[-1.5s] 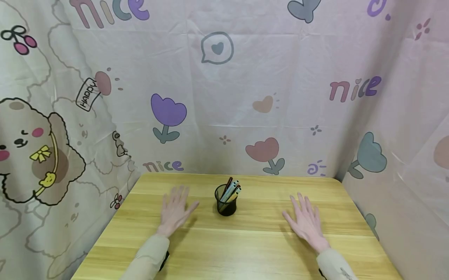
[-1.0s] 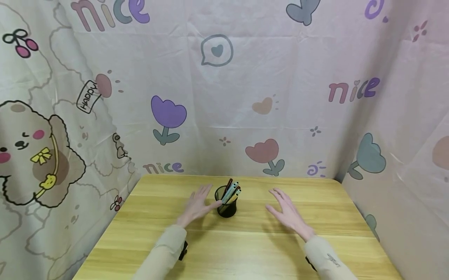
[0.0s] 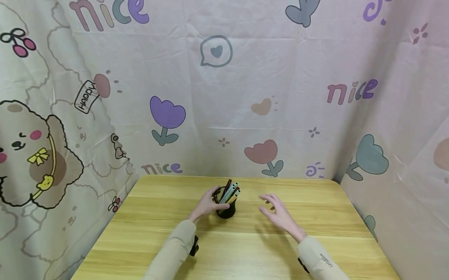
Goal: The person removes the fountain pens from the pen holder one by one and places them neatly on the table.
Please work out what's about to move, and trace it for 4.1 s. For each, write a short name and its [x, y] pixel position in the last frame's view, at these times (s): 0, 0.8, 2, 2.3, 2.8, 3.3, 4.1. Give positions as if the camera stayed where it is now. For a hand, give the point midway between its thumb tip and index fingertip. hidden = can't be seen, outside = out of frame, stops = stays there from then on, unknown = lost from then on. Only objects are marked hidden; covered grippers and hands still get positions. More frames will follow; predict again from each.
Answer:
black mesh pen holder: [224, 205] [224, 213] [224, 220] stops
yellow fountain pen: [230, 202] [229, 212] [228, 219] [227, 219] [229, 218] [233, 215] [250, 209]
left hand: [220, 197] [218, 207] [218, 214] stops
right hand: [255, 204] [237, 210] [226, 218] [228, 217] [233, 213] [238, 213] [259, 205]

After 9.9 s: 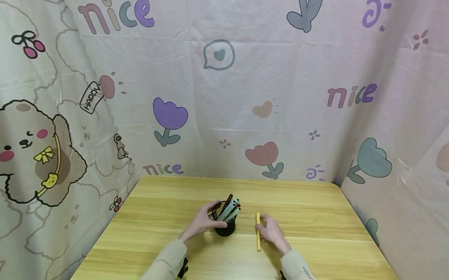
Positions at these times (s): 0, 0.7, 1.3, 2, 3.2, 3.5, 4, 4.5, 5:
right hand: [254, 224] [254, 223] [255, 224] [252, 225] [232, 213] [231, 215] [230, 215] [233, 214] [237, 211]

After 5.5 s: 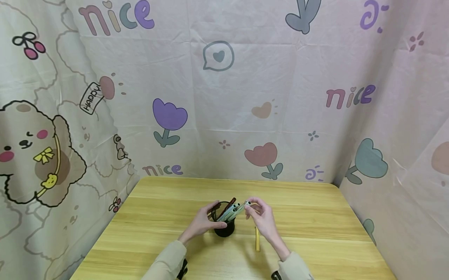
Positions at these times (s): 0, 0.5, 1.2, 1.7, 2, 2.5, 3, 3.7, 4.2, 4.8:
pale green fountain pen: [238, 212] [245, 208] [256, 209] [264, 209] [266, 212] [269, 219] [268, 228] [267, 231] [266, 232] [265, 234]
right hand: [241, 207] [248, 202] [254, 203] [259, 210] [260, 212] [263, 212] [263, 221] [263, 228] stops

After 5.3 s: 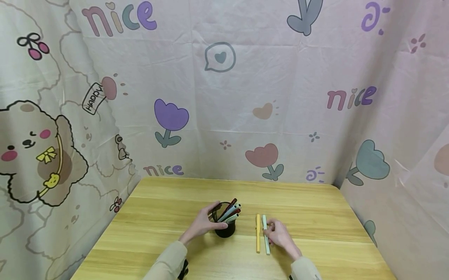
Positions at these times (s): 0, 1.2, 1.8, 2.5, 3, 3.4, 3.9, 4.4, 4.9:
right hand: [262, 231] [261, 230] [261, 229] [261, 230] [261, 230] [260, 227] [250, 223] [239, 221] [232, 219]

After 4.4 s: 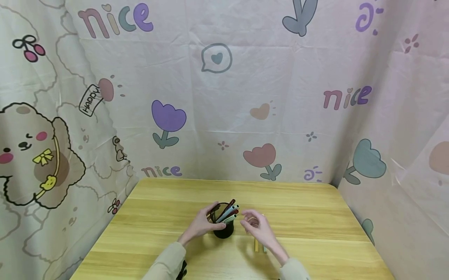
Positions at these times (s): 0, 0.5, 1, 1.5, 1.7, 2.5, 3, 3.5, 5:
pale green fountain pen: [229, 219] [229, 219] [228, 220] [228, 220] [228, 220] [231, 218] [236, 216] [244, 213] [265, 213]
right hand: [237, 221] [230, 219] [228, 220] [226, 222] [227, 221] [234, 216] [241, 213] [252, 208] [266, 213]

